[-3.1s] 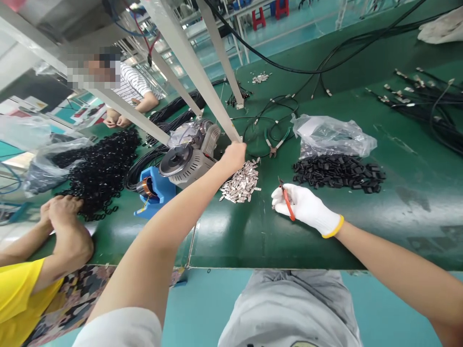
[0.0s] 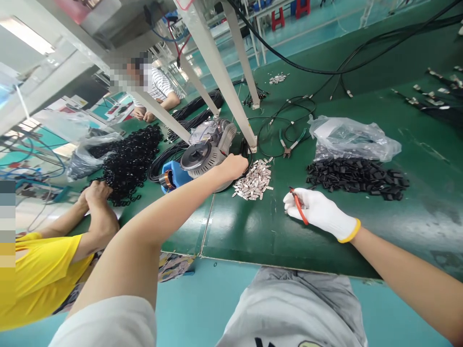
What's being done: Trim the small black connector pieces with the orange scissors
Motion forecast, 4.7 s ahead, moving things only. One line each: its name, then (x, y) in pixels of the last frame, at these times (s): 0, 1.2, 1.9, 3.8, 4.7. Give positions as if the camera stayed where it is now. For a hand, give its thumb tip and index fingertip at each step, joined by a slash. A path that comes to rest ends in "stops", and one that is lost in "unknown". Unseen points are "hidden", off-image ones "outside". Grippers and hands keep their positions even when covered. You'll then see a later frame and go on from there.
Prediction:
orange-handled scissors: (298, 205) (298, 206) (298, 206) (310, 190) (309, 185)
left hand: (241, 170)/(243, 173) (239, 148)/(240, 143) unknown
right hand: (288, 213)/(286, 205) (288, 212)/(286, 205) (289, 213)/(287, 205) (295, 197)/(298, 188) (296, 196)/(295, 190)

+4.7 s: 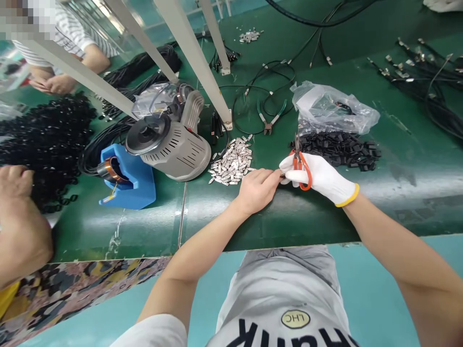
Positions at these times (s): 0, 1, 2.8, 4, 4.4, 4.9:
orange-handled scissors: (300, 162) (289, 158) hidden (290, 174) stops
small black connector piece: (282, 176) (260, 160) (267, 165) (271, 165) (272, 167) (274, 169)
left hand: (278, 180)/(282, 173) (258, 159)/(257, 159) (264, 162)/(263, 163) (270, 167)/(269, 165) stops
right hand: (286, 175)/(283, 169) (277, 170)/(273, 155) unknown

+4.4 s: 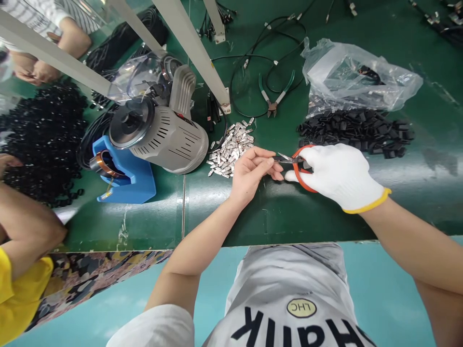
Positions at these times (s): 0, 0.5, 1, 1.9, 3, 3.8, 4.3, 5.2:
right hand: (296, 170)/(307, 162) (296, 173)/(310, 166) (287, 180)/(306, 172) (288, 182)/(311, 175) (289, 180)/(310, 175) (290, 179)/(312, 171) (287, 182)/(309, 177) (290, 180)/(307, 168)

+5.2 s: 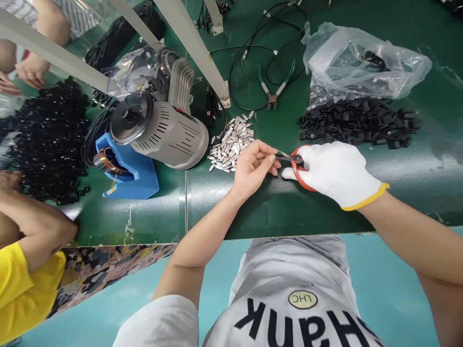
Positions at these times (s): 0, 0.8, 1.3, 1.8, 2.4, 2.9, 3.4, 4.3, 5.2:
orange-handled scissors: (296, 161) (298, 162) (298, 164) (299, 164) (298, 164) (296, 162) (294, 159) (293, 161) (298, 173)
left hand: (278, 156)/(274, 155) (277, 154)/(274, 152) (279, 155)/(274, 154) (279, 156)/(274, 154) (276, 156)/(273, 156) (271, 158)/(270, 160) (267, 148)/(269, 161) (269, 149)/(269, 165) (270, 149)/(275, 161)
right hand: (290, 172)/(308, 160) (289, 172)/(308, 161) (288, 174)/(312, 168) (288, 175)/(311, 168) (291, 172)/(310, 163) (287, 170)/(311, 166) (289, 162)/(310, 161) (285, 168)/(307, 160) (280, 173)/(303, 183)

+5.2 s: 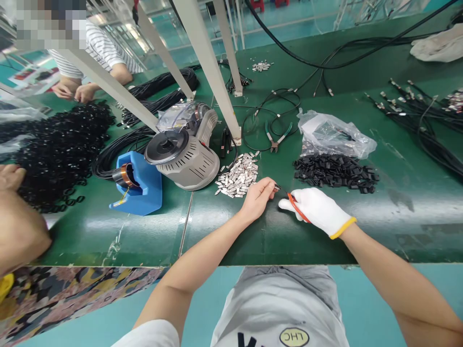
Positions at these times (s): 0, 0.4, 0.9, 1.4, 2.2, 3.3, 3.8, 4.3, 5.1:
orange-handled scissors: (294, 203) (289, 195) (289, 194) (290, 198) (294, 199) (324, 175) (351, 165) (347, 166) (309, 181)
small black connector piece: (277, 187) (275, 187) (275, 186) (277, 188) (272, 179) hidden hidden hidden hidden
left hand: (274, 183)/(276, 192) (273, 182)/(272, 194) (273, 184)/(271, 195) (276, 186)/(272, 197) (267, 184)/(269, 184) (304, 175)/(317, 164) (329, 137)/(336, 137) (331, 135)/(329, 138) (286, 187)/(282, 185)
right hand: (280, 202)/(297, 212) (281, 201)/(298, 197) (281, 200)/(299, 197) (282, 201)/(300, 204) (283, 202)/(298, 212) (317, 181)/(333, 176) (343, 166)/(355, 167) (339, 168)/(350, 167) (301, 188)/(308, 184)

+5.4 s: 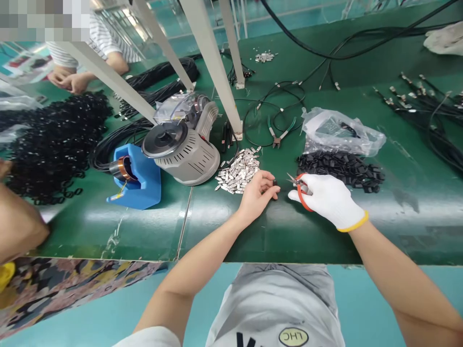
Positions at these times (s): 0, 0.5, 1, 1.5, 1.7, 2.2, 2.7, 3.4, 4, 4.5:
orange-handled scissors: (300, 187) (297, 190) (296, 192) (294, 193) stops
small black connector piece: (275, 183) (281, 185) (281, 185) (281, 186) (279, 185) (280, 184) (282, 188) stops
left hand: (280, 189)/(276, 178) (282, 188)/(279, 184) (280, 185)/(277, 184) (281, 185)/(278, 186) (279, 184)/(276, 185) (278, 183)/(276, 183) (282, 187)/(280, 189) (280, 187)/(280, 188) (284, 191)/(282, 193) (282, 190)/(281, 192)
right hand: (293, 193)/(306, 193) (291, 196)/(303, 192) (290, 198)/(304, 195) (287, 201)/(302, 195) (287, 202)/(301, 196) (286, 200)/(301, 198) (283, 203)/(301, 200) stops

